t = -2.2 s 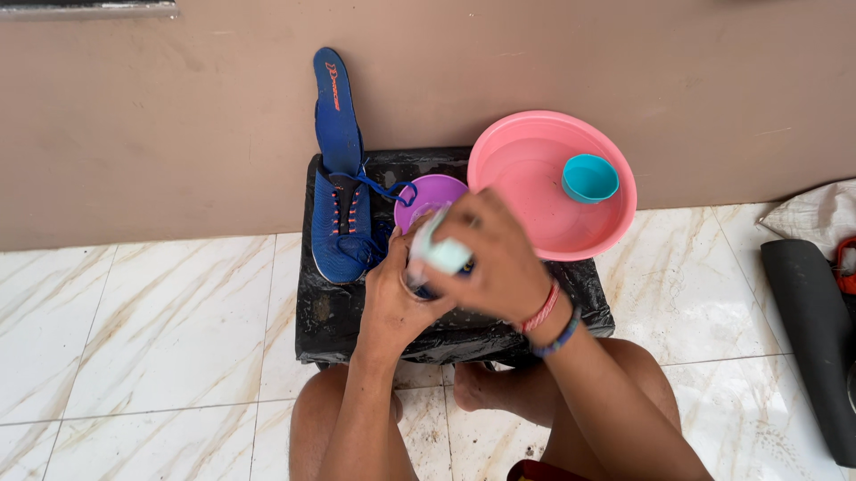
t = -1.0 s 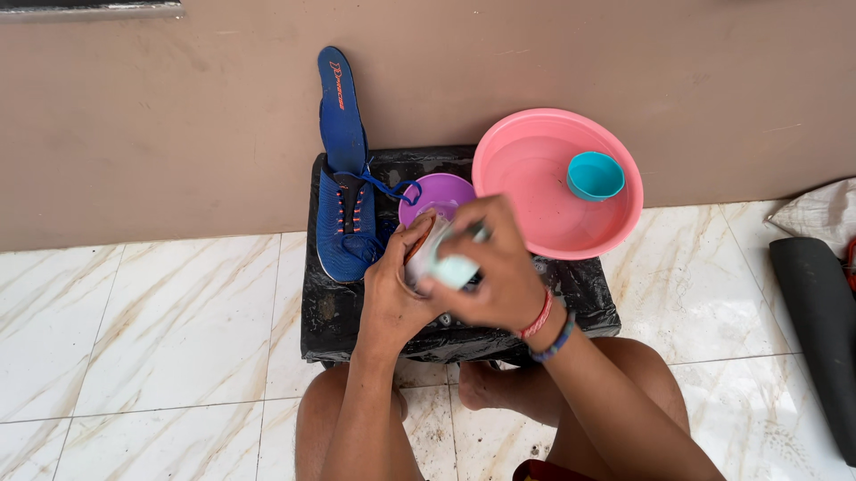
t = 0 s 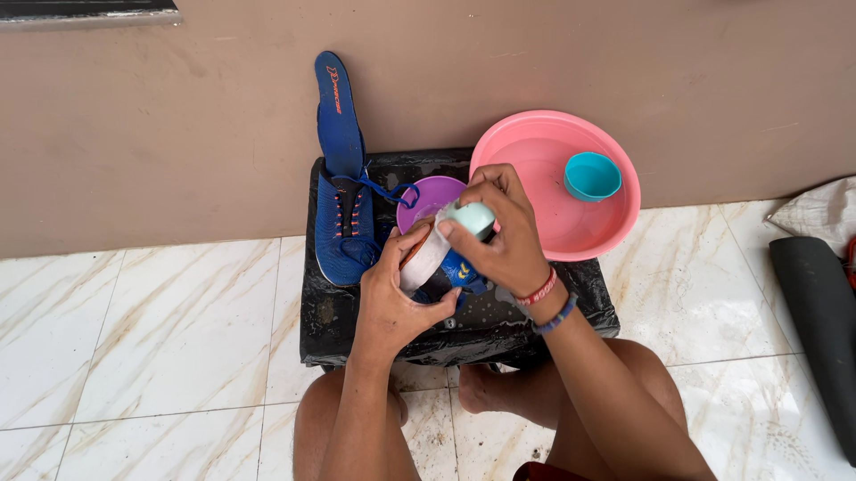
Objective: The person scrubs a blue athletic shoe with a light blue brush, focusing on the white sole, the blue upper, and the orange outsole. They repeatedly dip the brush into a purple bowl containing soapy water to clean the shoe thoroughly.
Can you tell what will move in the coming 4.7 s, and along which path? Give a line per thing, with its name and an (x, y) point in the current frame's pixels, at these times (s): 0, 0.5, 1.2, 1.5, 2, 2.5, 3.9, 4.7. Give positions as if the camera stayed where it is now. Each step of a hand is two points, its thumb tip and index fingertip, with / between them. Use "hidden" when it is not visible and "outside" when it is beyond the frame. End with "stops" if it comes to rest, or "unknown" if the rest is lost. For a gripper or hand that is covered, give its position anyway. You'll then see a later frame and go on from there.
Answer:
blue athletic shoe: (440, 270) (423, 260) (434, 272) (430, 270) (429, 267) (426, 272) (428, 277) (421, 267)
light blue scrub brush: (467, 219) (429, 267) (435, 253) (432, 247) (453, 220) (449, 229) (418, 265) (443, 246)
left hand: (458, 290)/(428, 228) (452, 284)/(429, 219) (449, 274)/(427, 210) (457, 270)/(433, 226) (447, 268)/(418, 223) (448, 280)/(427, 236) (450, 269)/(416, 236) (449, 271)/(425, 221)
right hand: (442, 222)/(461, 210) (395, 279)/(415, 261) (399, 262)/(418, 245) (395, 258)/(416, 232) (424, 227)/(441, 207) (419, 234)/(437, 216) (389, 282)/(399, 252) (413, 256)/(429, 234)

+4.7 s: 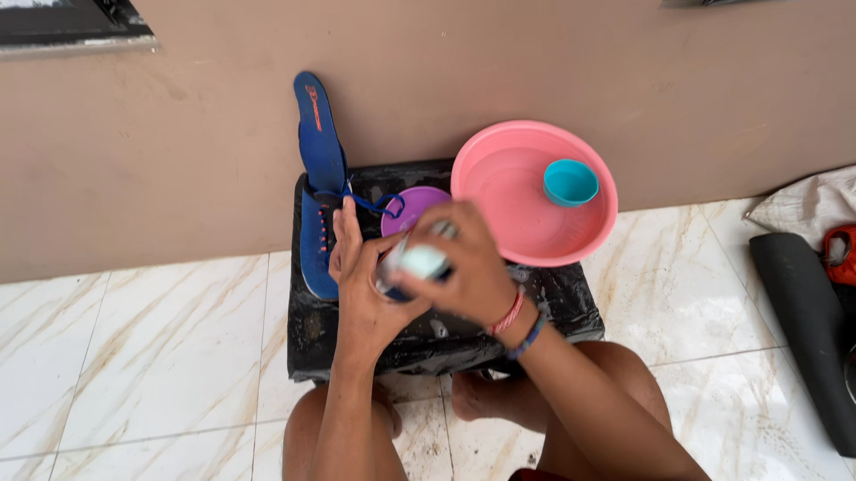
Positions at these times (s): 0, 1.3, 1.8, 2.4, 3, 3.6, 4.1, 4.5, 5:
light blue scrub brush: (420, 258) (408, 275) (438, 224) (431, 221) (418, 253) (427, 250) (446, 230) (446, 223) (407, 262)
left hand: (429, 282)/(403, 234) (430, 279)/(403, 240) (433, 281)/(405, 234) (434, 282)/(404, 239) (430, 271)/(396, 231) (430, 264)/(393, 227) (431, 279)/(399, 231) (435, 280)/(402, 233) (422, 271)/(397, 236)
right hand: (391, 269)/(406, 247) (380, 294)/(393, 273) (412, 229)/(428, 215) (408, 229)/(420, 217) (392, 270)/(411, 248) (402, 265)/(421, 247) (419, 236)/(440, 222) (422, 222)/(444, 216) (381, 283)/(397, 262)

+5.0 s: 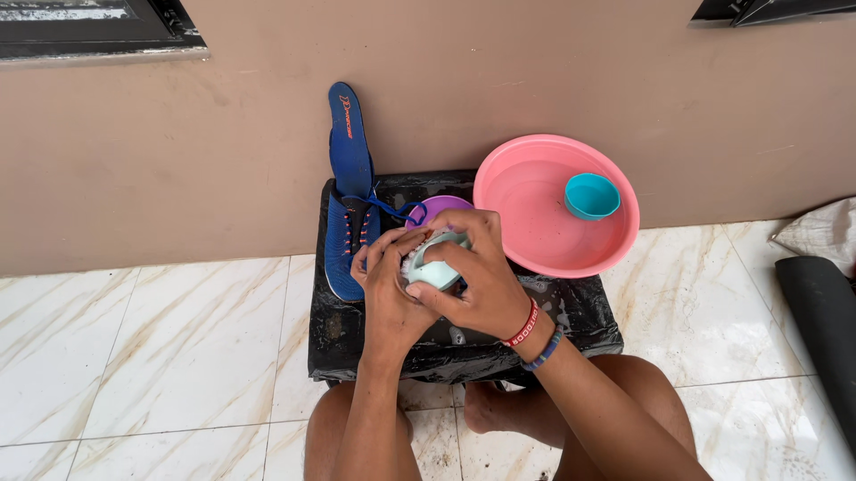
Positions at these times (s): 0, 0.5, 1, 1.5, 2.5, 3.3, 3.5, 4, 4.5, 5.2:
blue athletic shoe: (428, 278) (447, 272) (430, 276) (422, 294) (425, 302) (419, 302) (417, 302) (412, 299) (406, 296) (403, 292)
light blue scrub brush: (435, 265) (477, 214) (505, 212) (446, 255) (454, 241) (452, 250) (449, 255) (452, 250) (448, 267) (448, 275)
left hand: (448, 274)/(424, 240) (465, 290)/(434, 238) (442, 297)/(415, 221) (428, 269)/(406, 244) (432, 283)/(418, 262) (425, 287)/(410, 264) (422, 283)/(409, 261) (411, 282)/(400, 261) (403, 279)/(393, 259) (400, 274)/(391, 255)
right hand: (408, 283)/(424, 264) (452, 212)/(474, 208) (492, 203)/(505, 202) (423, 259)/(442, 251) (432, 237)/(450, 239) (431, 246)/(446, 243) (428, 252)/(444, 250) (442, 240)/(452, 248) (442, 257)/(447, 268) (439, 265)/(450, 280)

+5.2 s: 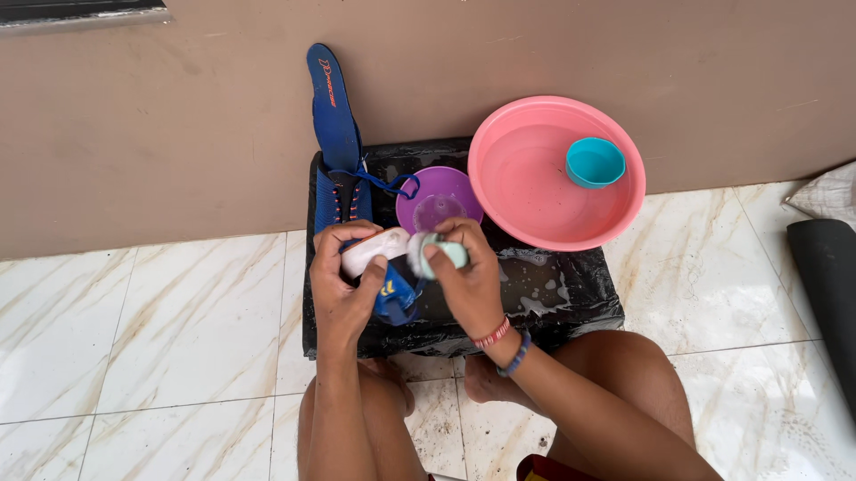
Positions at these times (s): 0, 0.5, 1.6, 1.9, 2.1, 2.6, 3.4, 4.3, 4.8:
blue athletic shoe: (388, 275) (392, 281) (414, 268) (418, 270) (410, 269) (407, 270) (408, 276) (417, 284) (429, 287)
light blue scrub brush: (437, 255) (437, 265) (478, 193) (441, 191) (429, 212) (427, 220) (419, 226) (439, 250) (439, 260)
left hand: (385, 257)/(374, 236) (390, 256)/(378, 237) (361, 244)/(355, 230) (360, 246)/(355, 233) (344, 247)/(340, 231) (332, 253)/(333, 229) (356, 244)/(350, 231) (372, 237)/(369, 227) (410, 253)/(388, 238)
right hand: (428, 245)/(440, 260) (422, 258)/(437, 264) (481, 178)/(483, 183) (433, 193)/(448, 178) (429, 223)/(437, 202) (426, 231)/(435, 214) (415, 240)/(428, 221) (425, 252)/(443, 240) (419, 251)/(433, 252)

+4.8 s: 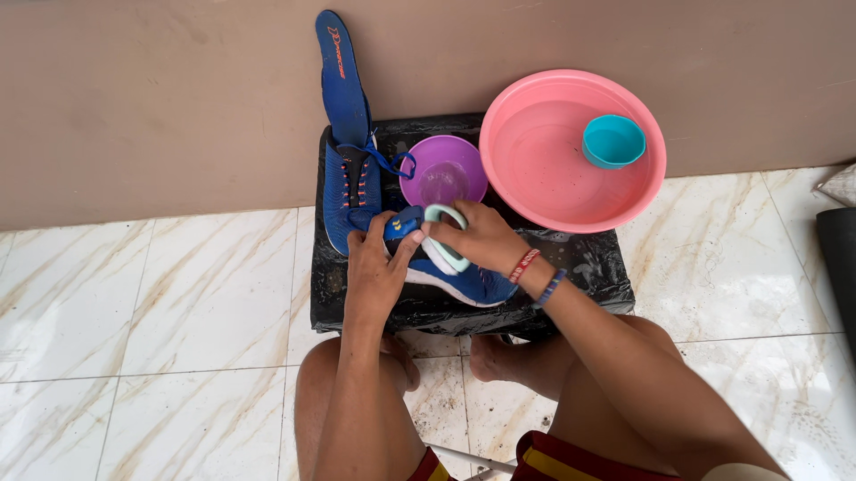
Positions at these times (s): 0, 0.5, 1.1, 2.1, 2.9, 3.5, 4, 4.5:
blue athletic shoe: (435, 263) (434, 259) (435, 256) (463, 269) (450, 281) (458, 274) (463, 271) (457, 279)
light blue scrub brush: (445, 237) (464, 248) (447, 222) (465, 214) (461, 277) (466, 239) (468, 221) (444, 244)
left hand: (416, 228)/(394, 213) (411, 223)/(391, 207) (407, 225)/(396, 198) (461, 290)/(457, 254) (500, 372)/(457, 305) (449, 286)/(423, 285) (448, 270)/(434, 266) (435, 288)/(428, 286)
right hand: (425, 227)/(440, 228) (442, 251)/(462, 235) (439, 245)/(450, 225) (462, 232)/(476, 219) (459, 292)/(453, 270) (467, 259)/(466, 234) (464, 236)/(465, 219) (445, 258)/(448, 243)

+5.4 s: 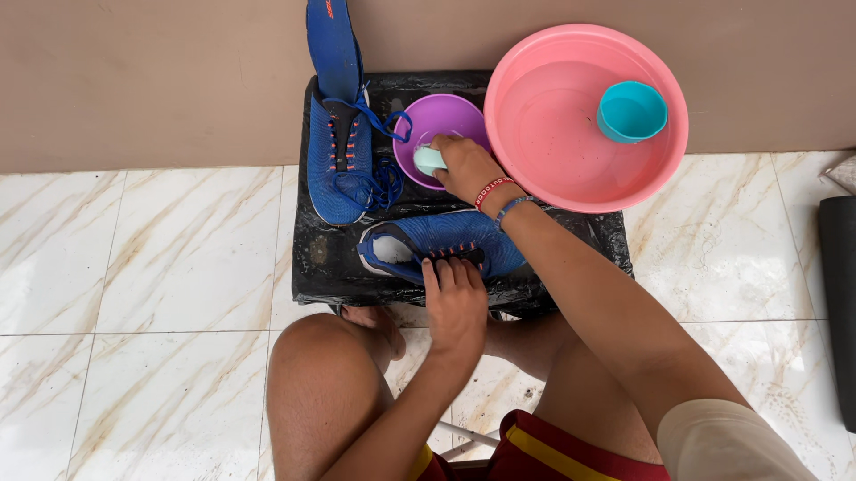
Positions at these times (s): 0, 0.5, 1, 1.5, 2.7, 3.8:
light blue scrub brush: (431, 159) (434, 168) (470, 241) (431, 246) (423, 239) (464, 270)
left hand: (464, 267)/(464, 265) (469, 283)/(465, 259) (474, 285)/(470, 254) (505, 325)/(475, 257) (481, 307)/(500, 251) (445, 271)/(438, 253)
right hand: (437, 173)/(435, 153) (424, 171)/(436, 162) (453, 249)/(477, 245) (420, 254)/(441, 251) (413, 245)/(435, 247) (453, 285)/(454, 280)

